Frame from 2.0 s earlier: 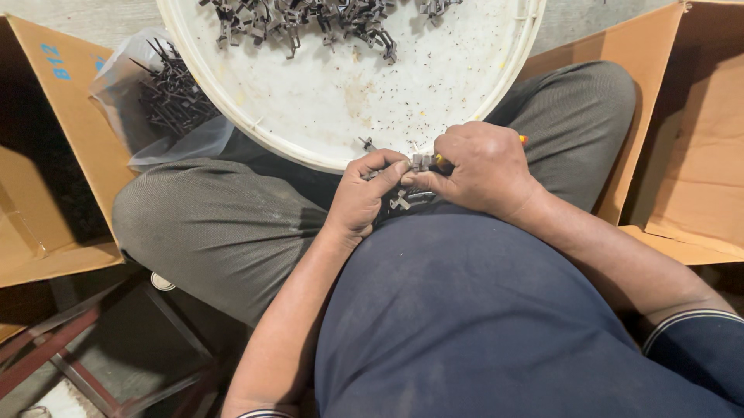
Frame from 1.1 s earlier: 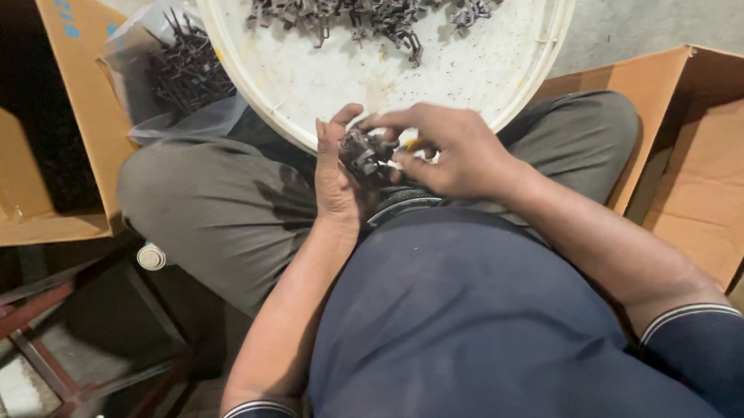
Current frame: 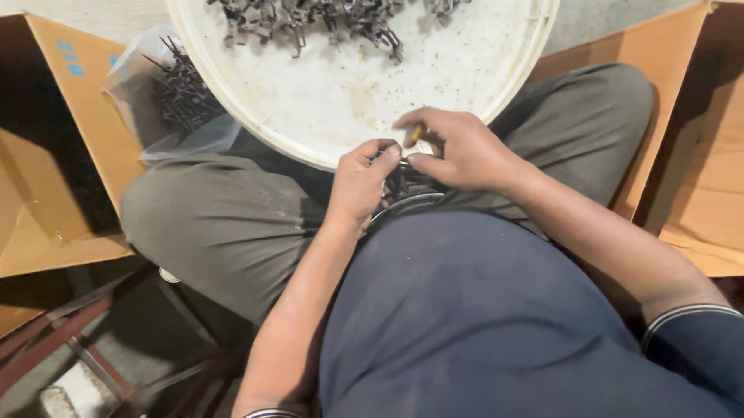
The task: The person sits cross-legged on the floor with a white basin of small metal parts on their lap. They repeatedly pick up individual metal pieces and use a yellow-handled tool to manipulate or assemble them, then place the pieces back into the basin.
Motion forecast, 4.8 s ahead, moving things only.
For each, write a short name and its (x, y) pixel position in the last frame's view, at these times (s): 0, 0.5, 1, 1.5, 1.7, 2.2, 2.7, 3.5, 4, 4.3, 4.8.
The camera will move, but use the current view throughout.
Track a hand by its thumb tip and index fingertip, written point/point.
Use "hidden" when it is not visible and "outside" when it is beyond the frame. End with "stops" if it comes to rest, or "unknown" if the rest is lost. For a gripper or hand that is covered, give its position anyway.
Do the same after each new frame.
yellow-handled knife tool: (420, 134) (423, 172) (419, 172) (422, 171) (422, 170) (453, 152) (447, 150) (447, 154) (446, 156) (447, 160) (469, 161)
small dark bent clip: hidden (401, 172) (402, 171) (405, 170) (405, 171) (419, 159) (419, 161) (418, 156) (422, 165) stops
left hand: (396, 153)/(403, 151) (394, 161)/(391, 159) (395, 158)/(394, 160) (395, 158)/(391, 159) (395, 158)/(391, 159) (406, 151)/(408, 146) (410, 155)/(405, 147) (409, 158)/(404, 150) (412, 162)/(409, 156) stops
right hand: (418, 158)/(405, 128) (432, 175)/(427, 185) (422, 177)/(429, 189) (424, 176)/(429, 184) (422, 170)/(427, 180) (436, 167)/(430, 156) (431, 161)/(428, 152) (440, 154)/(430, 143) (425, 179)/(446, 160) stops

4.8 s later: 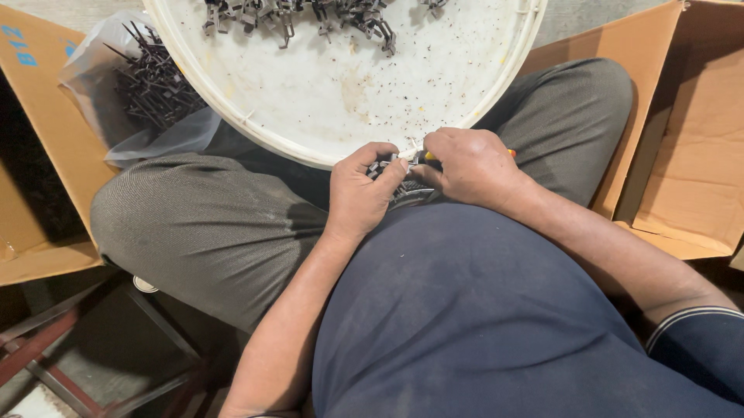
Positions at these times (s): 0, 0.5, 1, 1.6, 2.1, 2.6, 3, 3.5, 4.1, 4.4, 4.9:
yellow-handled knife tool: (459, 156) (461, 156) (447, 155) (447, 152) (441, 159) (466, 161) (470, 156) stops
left hand: (403, 162)/(399, 155) (402, 159)/(399, 154) (405, 159)/(401, 151) (392, 144)/(399, 140) (406, 168)/(406, 155) (409, 171)/(408, 158) (402, 164)/(403, 155) (406, 157)/(404, 157) (410, 159)/(406, 161) stops
right hand: (416, 172)/(434, 155) (418, 168)/(438, 162) (427, 163)/(421, 151) (422, 164)/(430, 151) (417, 180)/(445, 161) (417, 177)/(445, 167) (416, 170)/(447, 163) stops

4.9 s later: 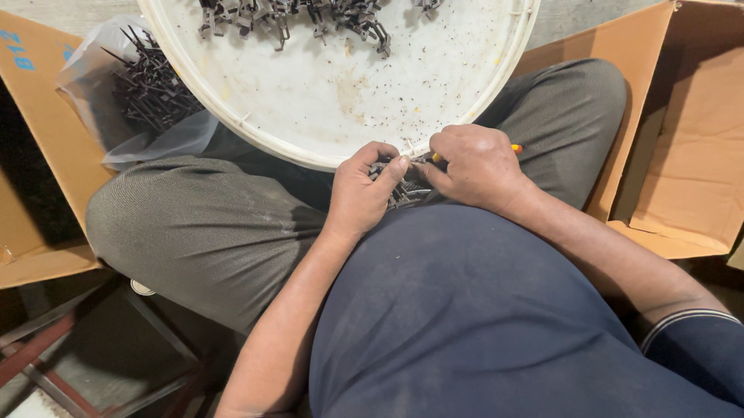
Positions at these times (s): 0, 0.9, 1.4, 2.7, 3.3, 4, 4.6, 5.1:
yellow-handled knife tool: (465, 153) (464, 151) (461, 149) (437, 149) (461, 136) (555, 307) (485, 331) (432, 139)
handful of small dark clips: (389, 183) (388, 183) (386, 181) (387, 180) (396, 190) (488, 324) (446, 350) (379, 156)
small dark bent clip: (415, 161) (411, 161) (409, 158) (411, 154) (436, 144) (533, 303) (484, 247) (404, 154)
left hand: (406, 160)/(400, 163) (403, 157)/(401, 160) (398, 152)/(399, 156) (398, 153)/(400, 155) (419, 186)/(416, 168) (505, 313)/(501, 305) (475, 333)/(471, 334) (397, 116)/(399, 129)
right hand: (417, 167)/(445, 160) (416, 164)/(444, 158) (412, 159)/(444, 154) (414, 160)/(437, 152) (438, 125)/(430, 114) (534, 294)/(530, 288) (465, 343)/(467, 330) (400, 187)/(422, 137)

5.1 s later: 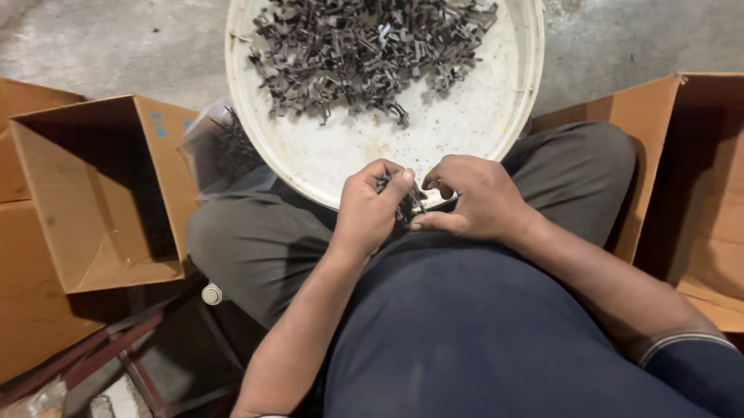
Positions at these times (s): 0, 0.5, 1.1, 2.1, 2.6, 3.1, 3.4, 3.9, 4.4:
yellow-handled knife tool: (441, 186) (431, 195) (431, 204) (442, 192) (433, 196) (437, 203) (440, 212) (457, 206) (455, 200)
handful of small dark clips: (398, 199) (399, 201) (400, 203) (398, 206) (400, 204) (401, 208) (400, 207) (400, 210) (400, 220)
left hand: (412, 168)/(415, 178) (410, 177)/(411, 187) (413, 180)/(413, 190) (405, 178)/(408, 186) (403, 185)/(406, 186) (408, 184)/(412, 187) (403, 181)/(407, 184) (405, 180)/(406, 182) (409, 184)/(412, 188)
right hand: (413, 224)/(433, 185) (414, 228)/(446, 201) (414, 229)/(445, 207) (418, 231)/(437, 201) (414, 240)/(439, 202) (417, 238)/(445, 208) (416, 239)/(443, 209) (423, 214)/(432, 190) (424, 207)/(431, 183)

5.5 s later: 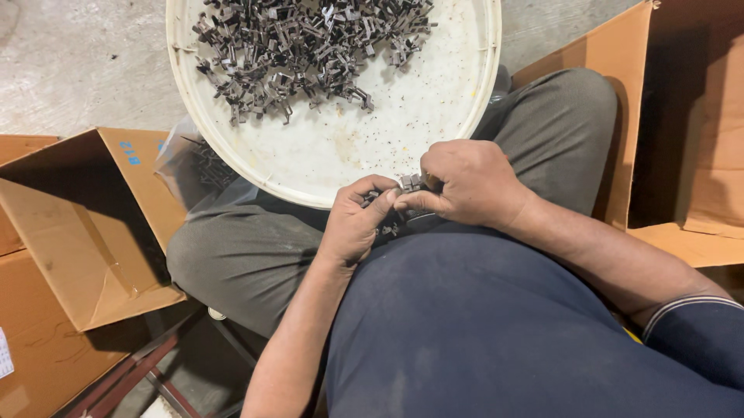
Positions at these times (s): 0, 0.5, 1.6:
yellow-handled knife tool: (430, 180) (459, 170) (436, 171)
right hand: (400, 207)/(442, 182) (401, 206)/(440, 185) (418, 189)/(414, 186)

